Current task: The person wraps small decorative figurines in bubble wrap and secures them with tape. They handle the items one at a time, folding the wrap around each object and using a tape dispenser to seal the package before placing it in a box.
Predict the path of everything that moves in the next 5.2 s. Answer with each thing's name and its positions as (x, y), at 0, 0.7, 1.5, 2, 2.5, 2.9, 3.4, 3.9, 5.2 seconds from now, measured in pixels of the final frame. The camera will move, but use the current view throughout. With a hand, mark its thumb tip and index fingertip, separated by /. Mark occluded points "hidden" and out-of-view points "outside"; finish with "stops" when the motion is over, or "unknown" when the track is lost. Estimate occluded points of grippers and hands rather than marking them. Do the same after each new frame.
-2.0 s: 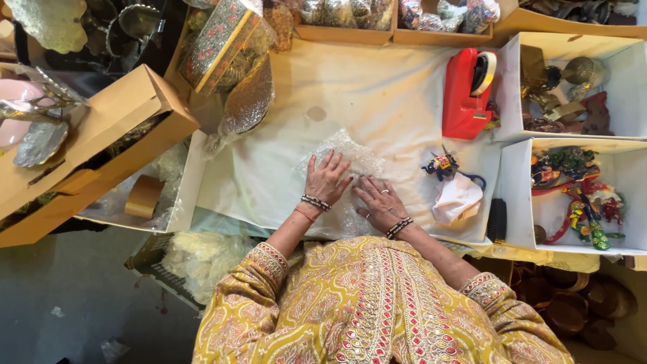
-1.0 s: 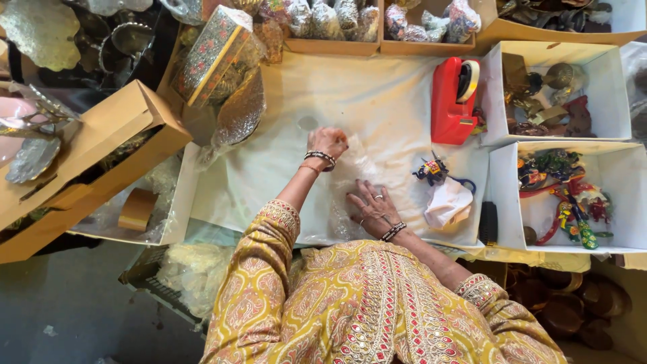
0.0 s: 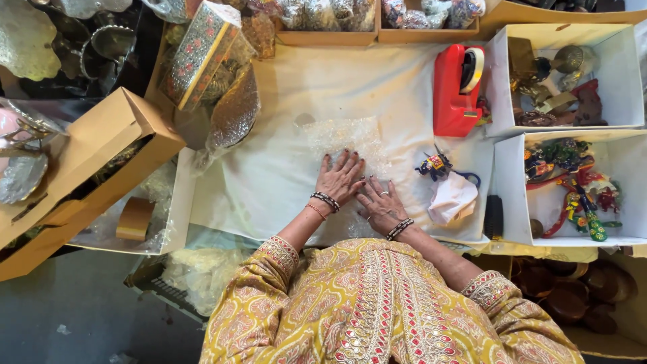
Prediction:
left hand: (363, 182)/(362, 159) (370, 183)/(363, 158) (348, 171)/(341, 146) (348, 171)/(342, 149) (345, 169)/(338, 142) (342, 188)/(339, 163) (345, 207)/(343, 191) (345, 211)/(344, 191) (353, 206)/(351, 185)
right hand: (360, 213)/(357, 193) (361, 214)/(360, 191) (355, 176)/(357, 148) (355, 175)/(356, 149) (358, 174)/(358, 149) (358, 172)/(360, 146) (355, 201)/(353, 177) (354, 201)/(352, 179) (360, 204)/(361, 180)

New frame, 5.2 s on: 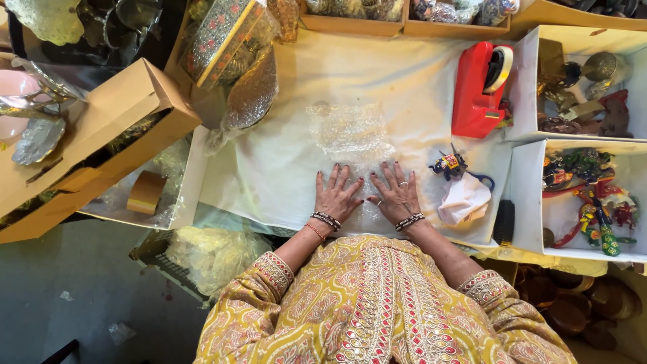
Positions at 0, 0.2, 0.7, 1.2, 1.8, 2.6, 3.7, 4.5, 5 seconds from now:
clear bubble wrap sheet: (357, 157) (355, 157) (353, 161) (350, 151) (348, 154) (336, 152) (340, 144) (345, 143) (346, 145)
small painted elephant figurine: (450, 165) (450, 165) (450, 165) (450, 165) (440, 163) (347, 160) stops
left hand: (361, 200)/(361, 179) (362, 203)/(361, 179) (361, 202)/(356, 167) (360, 200)/(355, 153) (359, 201)/(353, 174) (362, 217)/(364, 199) (339, 140)/(335, 138) (329, 128)/(314, 96) (343, 130)/(341, 126)
right hand: (369, 199)/(372, 175) (371, 194)/(371, 175) (372, 192)/(383, 165) (372, 194)/(384, 151) (439, 172)/(441, 148) (351, 171)/(346, 148) (372, 173)/(371, 164) (356, 185)/(343, 162) (357, 173)/(343, 161)

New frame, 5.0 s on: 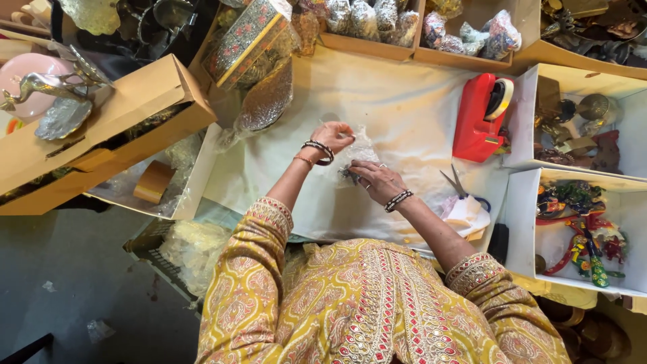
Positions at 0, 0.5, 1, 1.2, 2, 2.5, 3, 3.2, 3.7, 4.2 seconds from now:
clear bubble wrap sheet: (354, 154) (360, 169) (359, 172) (358, 172) (368, 170) (373, 170) (376, 173) (372, 173) (363, 178) (356, 181)
left hand: (352, 139)/(350, 135) (363, 186)/(363, 179) (361, 207)/(369, 187) (358, 214)/(364, 202) (350, 186)/(363, 184) (372, 177)/(366, 166) (366, 188)/(358, 166) (365, 189)/(360, 173) (364, 195)/(359, 181) (363, 185)/(365, 170)
right hand: (361, 181)/(350, 168) (366, 184)/(376, 163) (375, 193)/(363, 176) (374, 191)/(363, 177) (381, 184)/(368, 179) (380, 185)/(378, 181) (403, 179)/(409, 167) (405, 176)/(399, 174) (369, 176)/(369, 170) (359, 193)/(359, 184)

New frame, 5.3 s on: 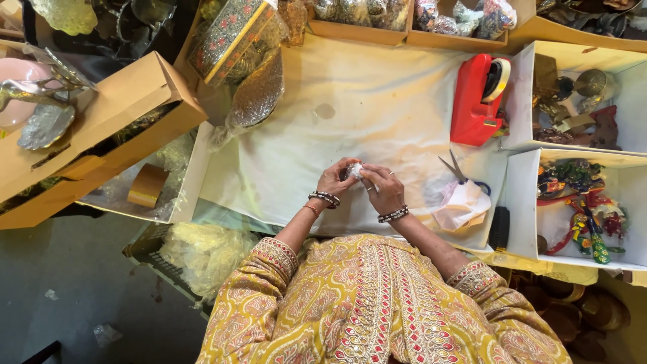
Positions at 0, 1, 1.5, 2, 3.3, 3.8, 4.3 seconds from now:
right hand: (364, 178)/(362, 171) (364, 179)/(371, 177) (364, 176)/(374, 164) (363, 177)/(366, 161) (358, 168)/(366, 167) (357, 175)/(371, 163) (358, 173)/(371, 162)

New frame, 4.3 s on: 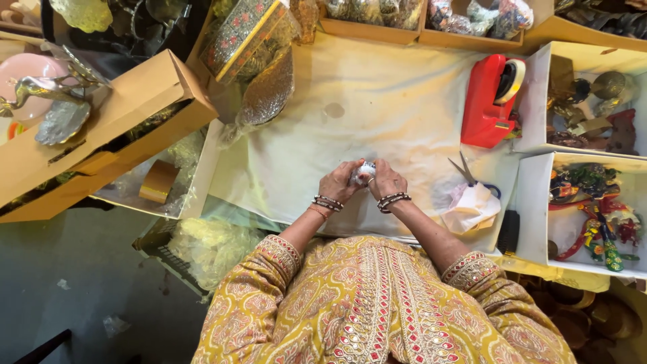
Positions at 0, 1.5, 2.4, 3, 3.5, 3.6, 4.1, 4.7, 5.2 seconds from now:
left hand: (366, 182)/(362, 161) (368, 180)/(363, 163) (365, 178)/(366, 172) (367, 182)/(367, 175) (368, 177)/(367, 172) (365, 177)/(365, 172) stops
right hand: (363, 174)/(376, 163) (372, 172)/(376, 171) (368, 192)/(377, 166) (372, 184)/(380, 175) (382, 174)/(378, 175) (373, 177)/(379, 173) (370, 181)/(368, 173) (366, 180)/(375, 167) (371, 178)/(370, 161)

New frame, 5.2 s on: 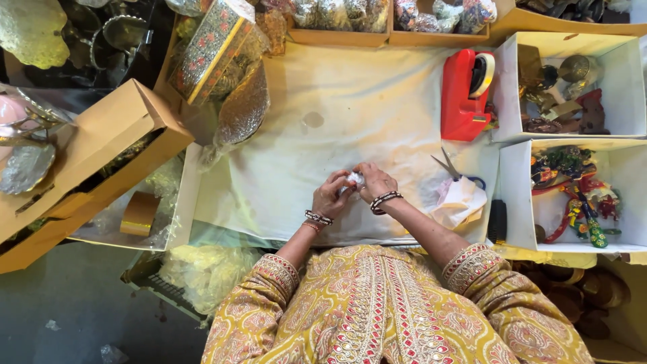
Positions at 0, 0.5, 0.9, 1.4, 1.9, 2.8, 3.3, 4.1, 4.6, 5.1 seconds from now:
clear bubble wrap sheet: (354, 181) (351, 180) (364, 178) (368, 174) (366, 173) (369, 178) stops
left hand: (353, 189)/(351, 185) (353, 185)/(346, 174) (362, 184)/(359, 170) (358, 176)/(359, 169) (356, 175)/(357, 170) (360, 180)/(360, 171) stops
right hand: (360, 186)/(357, 169) (356, 187)/(356, 168) (364, 184)/(367, 165) (426, 185)/(427, 174) (431, 189)/(428, 187) (455, 161)/(452, 157) (473, 108)/(475, 116) (478, 131)/(476, 138) (476, 132)/(477, 140) (475, 137)/(477, 143)

